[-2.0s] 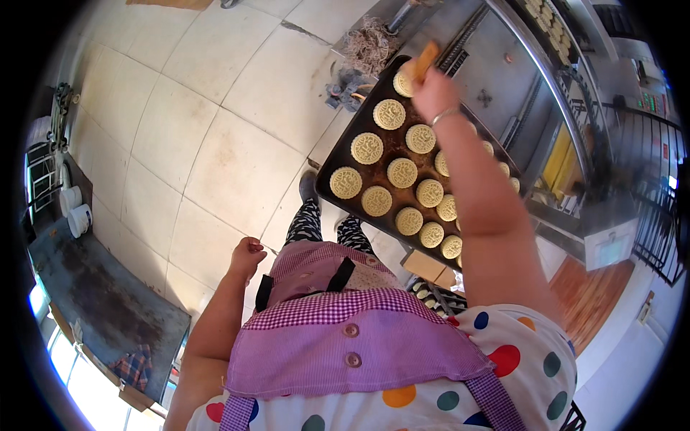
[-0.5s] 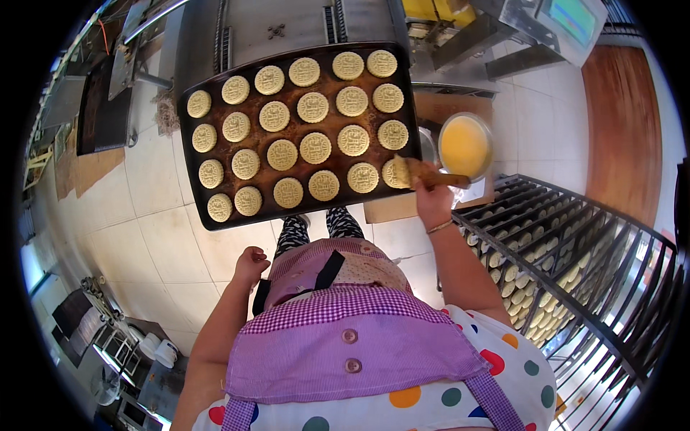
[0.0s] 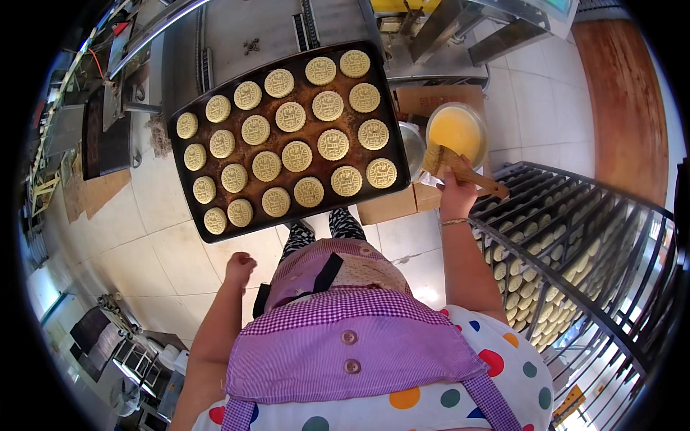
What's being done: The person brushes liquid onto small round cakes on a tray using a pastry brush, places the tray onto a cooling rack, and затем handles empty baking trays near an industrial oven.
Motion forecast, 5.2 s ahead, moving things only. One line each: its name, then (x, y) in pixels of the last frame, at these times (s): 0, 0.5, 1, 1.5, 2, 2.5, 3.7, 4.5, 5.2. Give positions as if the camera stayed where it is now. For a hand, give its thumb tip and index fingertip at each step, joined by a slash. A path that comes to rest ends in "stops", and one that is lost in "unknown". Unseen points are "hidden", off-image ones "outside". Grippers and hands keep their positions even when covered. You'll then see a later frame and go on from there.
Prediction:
wooden pastry brush: (460, 170) (436, 177) (415, 183) (415, 183) (415, 183) (415, 183) (415, 183) hidden hidden
black tray of round cakes: (287, 140) (284, 142) (282, 179) (398, 282) (475, 321) (514, 288) hidden hidden hidden
left hand: (254, 262)/(248, 255) (194, 220)/(204, 222) (180, 225)/(194, 218) (292, 289)/(305, 266) (461, 307)/(464, 290) (463, 292)/(476, 269) (163, 267)/(165, 258) (110, 199)/(110, 196) (103, 147)/(107, 147)
right hand: (445, 167)/(452, 157) (426, 171)/(405, 173) (417, 217)/(406, 214) (436, 353)/(423, 342) (464, 380)/(451, 372) (509, 326)/(510, 316) (202, 230)/(215, 229) (91, 134)/(98, 135) (100, 131)/(103, 130)

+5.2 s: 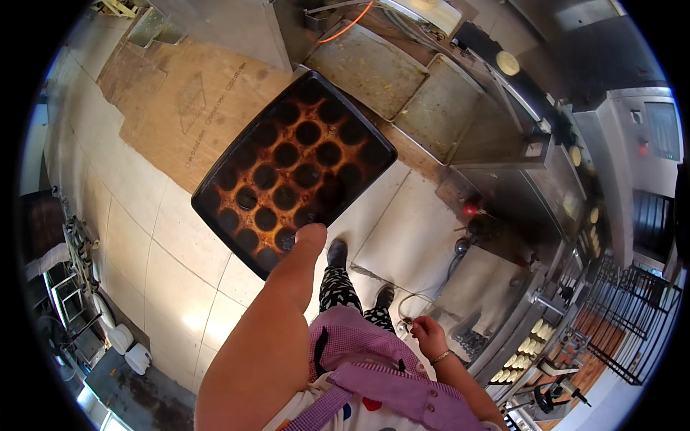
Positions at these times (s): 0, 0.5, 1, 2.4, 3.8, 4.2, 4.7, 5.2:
empty black baking tray: (293, 172) (321, 209) (182, 197) (552, 217) (601, 286) (647, 302) (648, 226) (654, 205)
empty black baking tray: hidden hidden (375, 308) (636, 228) (660, 226) (660, 226) hidden hidden
left hand: (318, 235)/(318, 234) (330, 284)/(323, 278) (125, 251)/(125, 262) (541, 216)/(535, 208) (540, 211)/(525, 175) (630, 271)/(636, 248) (641, 220)/(637, 205) (570, 182)/(573, 162)
right hand: (414, 325)/(414, 324) (362, 278)/(361, 262) (403, 289)/(399, 271) (623, 251)/(618, 250) (575, 317)/(574, 300) (617, 329)/(615, 341) (639, 246)/(636, 258) (640, 195)/(637, 197)

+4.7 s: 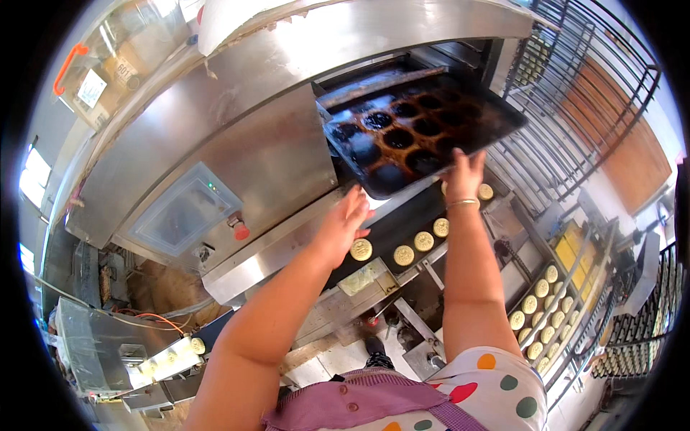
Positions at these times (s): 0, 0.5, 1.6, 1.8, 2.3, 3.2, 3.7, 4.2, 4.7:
empty black baking tray: (418, 129) (394, 90) hidden hidden hidden hidden hidden hidden hidden
empty black baking tray: (256, 420) (256, 420) (277, 430) outside outside outside (328, 371) (326, 358) (318, 374)
empty black baking tray: hidden hidden hidden hidden outside outside (483, 205) (407, 93) (399, 74)
left hand: (370, 211)/(360, 191) (290, 348)/(278, 326) outside outside outside outside (291, 401)/(281, 404) (296, 398)/(283, 401) (287, 412)/(279, 418)
right hand: (451, 158)/(477, 148) (368, 141)/(382, 132) outside outside outside outside (550, 245)/(549, 230) (402, 119)/(434, 116) (334, 232)/(327, 234)

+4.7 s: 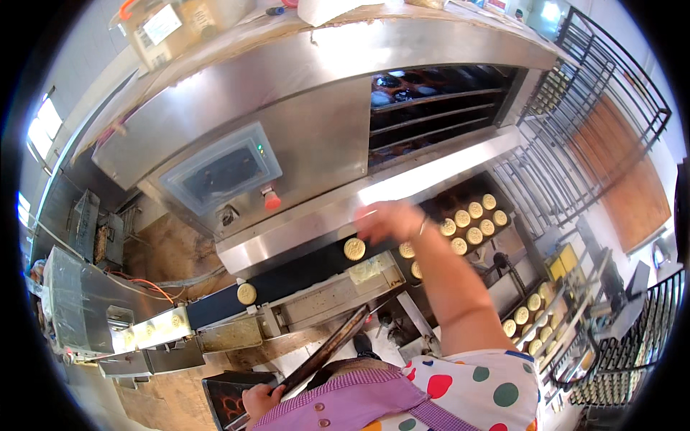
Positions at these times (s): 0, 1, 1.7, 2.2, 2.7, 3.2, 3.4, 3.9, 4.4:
empty black baking tray: (318, 356) (444, 340) (457, 101) (449, 97) hidden hidden hidden hidden hidden
empty black baking tray: (230, 401) (230, 401) (230, 401) (230, 401) (230, 401) (240, 430) (244, 426) outside outside
left hand: (283, 389)/(273, 395) (334, 397)/(337, 347) (401, 193)/(390, 163) (284, 333)/(269, 307) outside outside outside outside outside
right hand: (367, 214)/(358, 216) (507, 366)/(533, 340) (472, 116)/(498, 119) (418, 111)/(429, 106) (324, 403)/(324, 397) (356, 429)/(357, 424) (368, 429)/(370, 423) outside/(379, 425) (388, 424)/(387, 416)

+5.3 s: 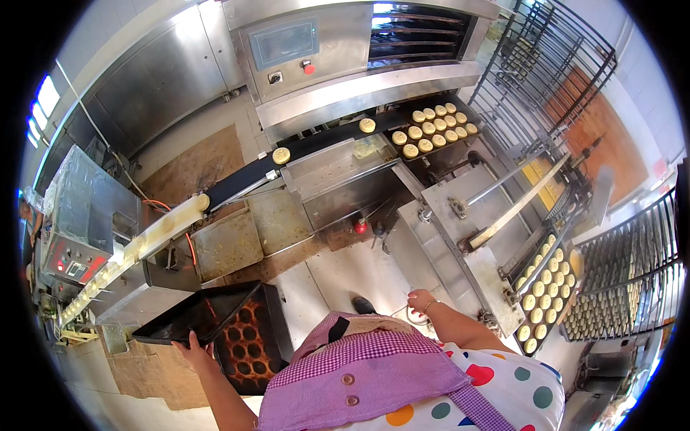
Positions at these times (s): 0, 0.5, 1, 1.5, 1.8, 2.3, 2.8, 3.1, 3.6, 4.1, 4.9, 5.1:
empty black baking tray: (199, 315) (200, 312) (199, 314) (202, 321) (247, 320) (350, 197) (456, 64) (445, 37) (416, 22) (414, 13) hidden hidden
left hand: (190, 333)/(174, 338) (189, 332)/(173, 338) (195, 340)/(177, 344) (194, 348)/(172, 342) (195, 381)/(188, 357) (257, 281)/(248, 229) (409, 95)/(404, 66) (410, 59)/(403, 38) (369, 82)/(356, 64) (330, 128)/(332, 138) (318, 348)/(315, 336) (373, 356)/(371, 345)
right hand: (409, 301)/(407, 297) (407, 297)/(404, 296) (402, 299)/(401, 294) (359, 300)/(357, 298) (330, 269)/(316, 281) (435, 209)/(443, 197) (495, 109)/(514, 105) (483, 72)/(500, 68) (402, 21)/(423, 27) (378, 58)/(377, 57) (403, 328)/(400, 318) (447, 359)/(444, 347)

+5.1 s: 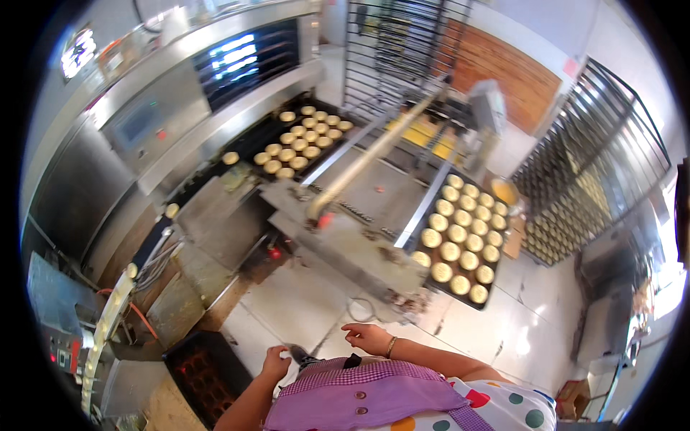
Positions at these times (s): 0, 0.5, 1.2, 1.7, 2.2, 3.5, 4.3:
wooden pastry brush: hidden (506, 216) (506, 216) (506, 216) (503, 205) (505, 185) (445, 208)
left hand: (291, 360)/(287, 350) (445, 340)/(446, 330) (502, 281)/(500, 275) (483, 276)/(483, 277) (481, 284)/(477, 287) (484, 283)/(481, 285) (495, 295)/(490, 298)
right hand: (350, 339)/(344, 328) (506, 338)/(502, 335) (523, 258)/(521, 254) (511, 220)/(513, 211) (508, 202)/(507, 199) (502, 189)/(501, 183) (444, 216)/(435, 208)

